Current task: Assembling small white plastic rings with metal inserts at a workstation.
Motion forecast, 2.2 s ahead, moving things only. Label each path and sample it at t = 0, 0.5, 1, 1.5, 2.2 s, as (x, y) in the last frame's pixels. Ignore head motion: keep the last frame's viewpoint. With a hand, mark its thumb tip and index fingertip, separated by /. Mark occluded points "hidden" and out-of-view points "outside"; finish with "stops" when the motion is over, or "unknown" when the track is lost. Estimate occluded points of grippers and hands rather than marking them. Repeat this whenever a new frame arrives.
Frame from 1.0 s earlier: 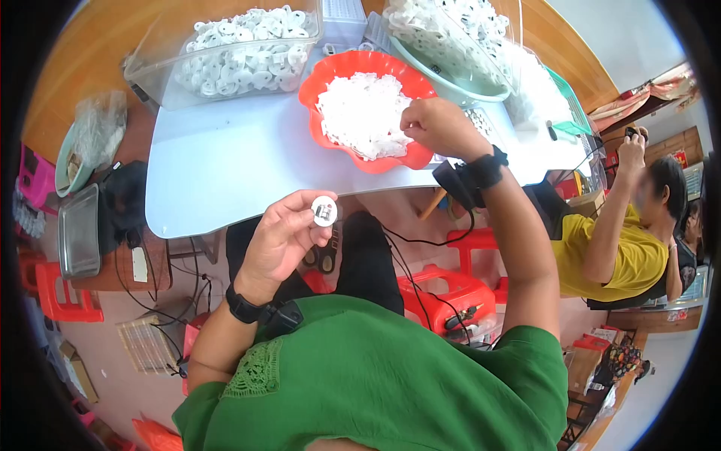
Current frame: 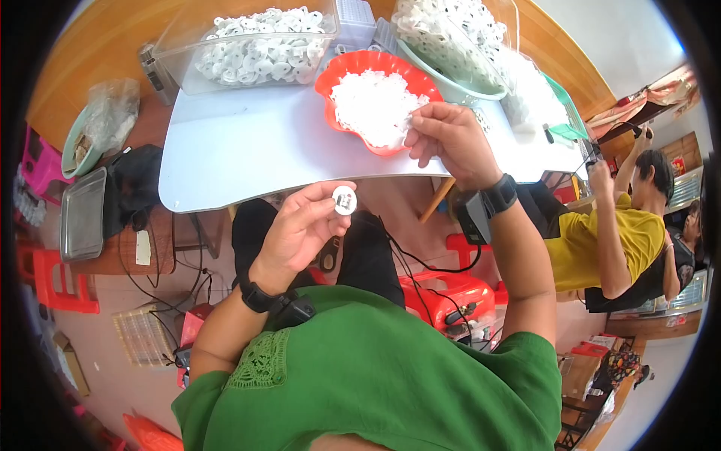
white plastic ring with metal insert: (345, 201) (303, 192) (313, 214) (342, 232) (357, 234)
small white plastic piece: (410, 118) (419, 109) (397, 218) (390, 244) (373, 240)
left hand: (330, 199)/(351, 187) (286, 194)/(309, 178) (296, 219)/(316, 196) (326, 232)/(346, 215) (342, 239)/(358, 217)
right hand: (415, 119)/(409, 124) (432, 108)/(422, 106) (403, 226)/(397, 206) (394, 240)/(390, 232) (379, 235)/(379, 232)

